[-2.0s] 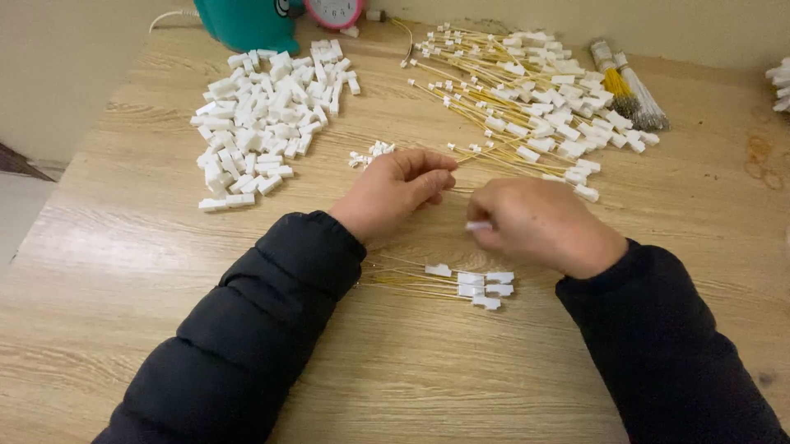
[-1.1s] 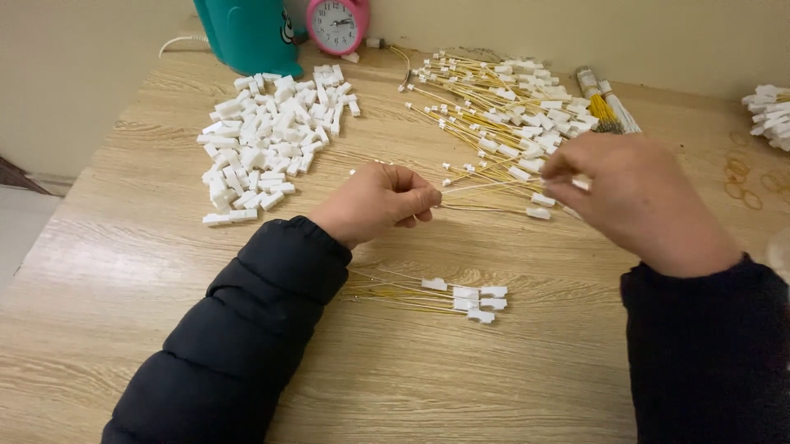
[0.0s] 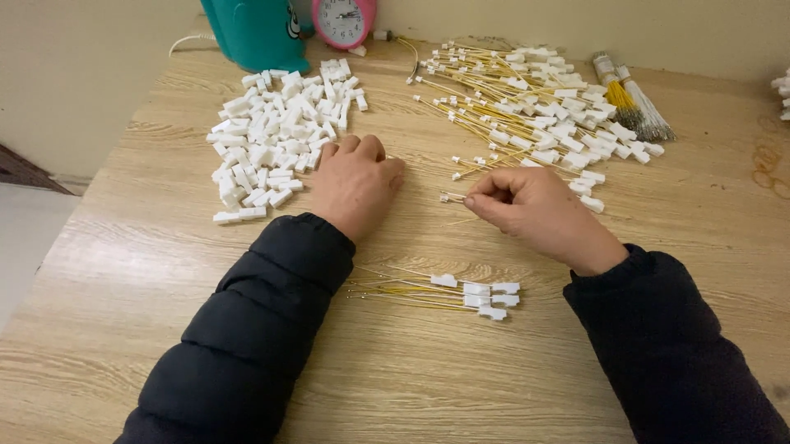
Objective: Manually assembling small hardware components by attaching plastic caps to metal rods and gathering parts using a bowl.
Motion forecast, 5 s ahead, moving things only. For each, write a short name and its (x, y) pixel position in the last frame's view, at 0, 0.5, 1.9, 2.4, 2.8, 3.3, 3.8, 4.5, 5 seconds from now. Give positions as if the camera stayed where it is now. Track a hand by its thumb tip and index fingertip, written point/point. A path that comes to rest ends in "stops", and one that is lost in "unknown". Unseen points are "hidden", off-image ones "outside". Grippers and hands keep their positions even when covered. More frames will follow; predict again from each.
yellow and white wire pair with white connector: (489, 199) (491, 205) (514, 188) (512, 191) (512, 191) (493, 205) (509, 188) stops
left hand: (398, 174)/(397, 171) (411, 188)/(410, 174) (450, 177)/(459, 163) (453, 179)/(459, 169) (454, 180)/(457, 171) (443, 173)/(449, 166) (449, 178)/(456, 175) stops
right hand: (472, 199)/(467, 207) (473, 208)/(467, 214) (484, 182)/(482, 176) (484, 184)/(479, 185) (483, 184)/(476, 182) (479, 223)/(477, 225) (483, 191)/(483, 199) (488, 187)/(494, 203) (484, 184)/(491, 198)

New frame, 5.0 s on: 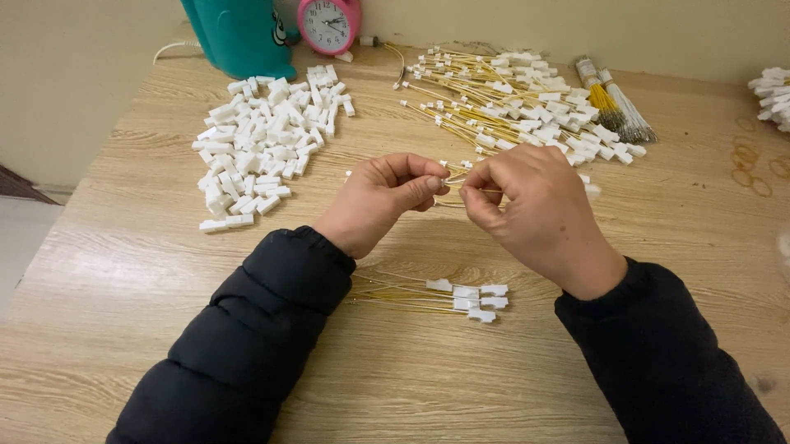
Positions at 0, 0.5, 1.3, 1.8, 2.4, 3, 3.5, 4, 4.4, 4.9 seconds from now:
yellow and white wire pair with white connector: (490, 190) (487, 187) (470, 209) (470, 209) (470, 209) (470, 209) hidden hidden hidden hidden
yellow and white wire pair with white connector: (428, 290) (428, 290) (428, 290) (423, 282) (431, 238) (495, 205) (485, 204) (488, 194) (488, 187) (490, 181)
left hand: (439, 182)/(444, 177) (440, 180)/(445, 179) (426, 188)/(436, 175) (432, 194)/(440, 185) (440, 179)/(455, 207) (444, 206)/(440, 217) (441, 205)/(445, 211) (450, 192)/(444, 191) stops
right hand: (467, 187)/(474, 200) (465, 186)/(470, 197) (441, 279)/(449, 263) (449, 265)/(462, 266) (485, 240)/(491, 230) (532, 212)/(539, 201) (453, 206)/(448, 212) (461, 193)/(456, 204) (463, 183)/(458, 195) (465, 173)/(461, 185)

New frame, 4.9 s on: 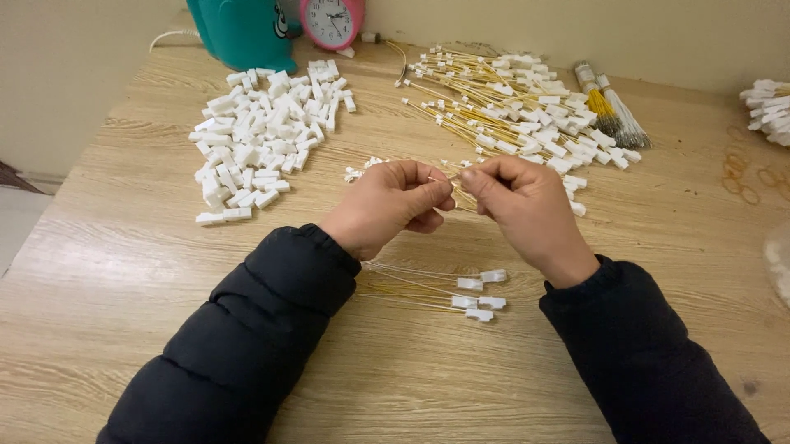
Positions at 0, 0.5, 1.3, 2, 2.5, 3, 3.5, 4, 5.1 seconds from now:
yellow and white wire pair with white connector: (494, 180) (490, 199) (500, 189) (501, 188) (501, 191) (503, 193) (489, 195) (484, 198) (493, 190)
left hand: (451, 188)/(446, 189) (372, 170)/(378, 157) (431, 158)/(432, 165) (429, 173)/(440, 164) (432, 176)/(444, 167) (437, 185)/(447, 174) (428, 182)/(439, 174) (430, 184)/(439, 175) (433, 188)/(442, 178)
right hand: (468, 172)/(463, 184) (486, 200)/(488, 208) (468, 184)/(472, 195) (476, 184)/(476, 196) (478, 184)/(482, 199) (479, 188)/(481, 207) (470, 213)/(463, 210) (479, 221)/(487, 214) (480, 187)/(487, 202)

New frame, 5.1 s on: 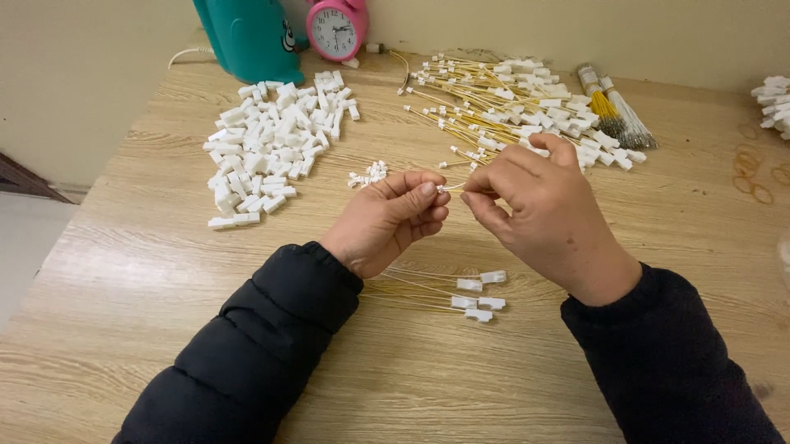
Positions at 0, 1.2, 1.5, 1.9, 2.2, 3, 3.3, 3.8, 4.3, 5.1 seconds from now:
yellow and white wire pair with white connector: (484, 192) (505, 177) (496, 183) (496, 183) hidden hidden hidden hidden hidden hidden
yellow and white wire pair with white connector: (443, 275) (443, 275) (443, 275) (447, 253) (476, 201) (478, 183) (481, 203) (477, 199) (491, 189) (479, 198)
tiny white plastic cap: (441, 189) (466, 172) (443, 187) hidden hidden hidden hidden hidden hidden hidden
left hand: (430, 191)/(438, 182) (431, 187)/(429, 161) (428, 192)/(423, 170) (446, 215)/(450, 196) (427, 181)/(453, 196) (434, 199)/(443, 194) (441, 207)/(449, 188) (368, 169)/(372, 161) (397, 188)/(399, 171) (410, 180)/(410, 178)
right hand: (472, 189)/(478, 204) (480, 178)/(483, 179) (486, 274)/(487, 252) (498, 257)/(500, 243) (526, 194)/(523, 185) (505, 187)/(507, 168) (460, 202)/(454, 210) (461, 196)/(460, 207) (475, 187)/(479, 191) (458, 199)/(451, 197)

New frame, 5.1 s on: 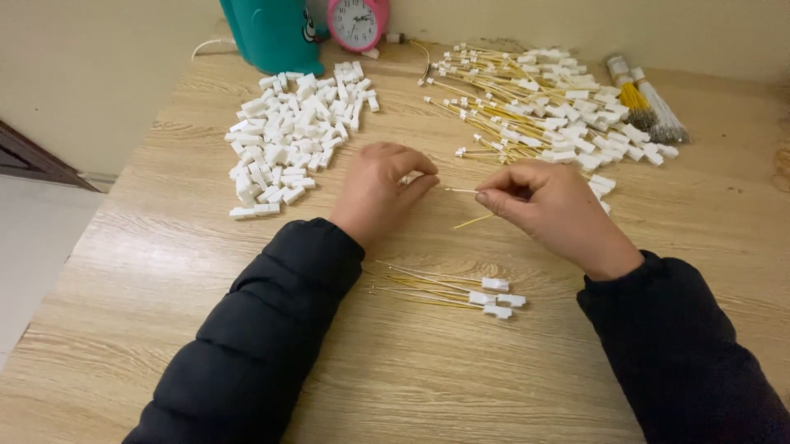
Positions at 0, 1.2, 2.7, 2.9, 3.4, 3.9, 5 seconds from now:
yellow and white wire pair with white connector: (509, 197) (526, 192) (517, 189) stops
left hand: (434, 176)/(434, 174) (454, 180)/(461, 171) (451, 176)/(460, 172) (452, 180)/(461, 176) stops
right hand: (485, 197)/(478, 195) (502, 184)/(503, 203) (488, 194)/(490, 209) (500, 187)/(503, 203) (498, 187)/(503, 204) (493, 189)/(498, 203) (480, 186)/(488, 197)

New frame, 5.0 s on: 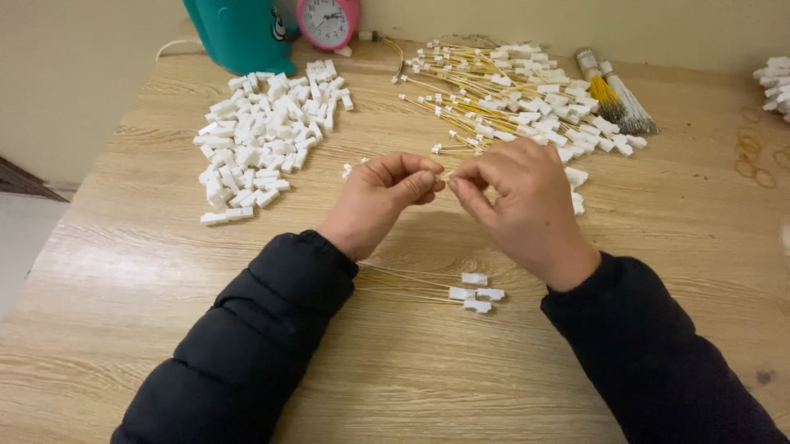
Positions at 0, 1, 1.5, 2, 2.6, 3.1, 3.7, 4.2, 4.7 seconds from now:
yellow and white wire pair with white connector: (426, 273) (429, 246) (483, 201) (483, 193) (477, 197) (474, 198) (497, 178) stops
left hand: (431, 175)/(438, 171) (432, 190)/(438, 177) (444, 202)/(446, 206) (437, 199)/(444, 196) (367, 149)/(370, 141) (392, 182)/(390, 175) (430, 178)/(443, 159) (428, 177)/(434, 170) (430, 183)/(439, 173)
right hand: (452, 182)/(460, 192) (466, 250)/(477, 247) (518, 209)/(513, 209) (475, 202)/(469, 199) (465, 191)/(465, 189) (459, 195)/(456, 189) (467, 176)/(465, 167) (472, 178)/(472, 181) (470, 178)/(473, 185)

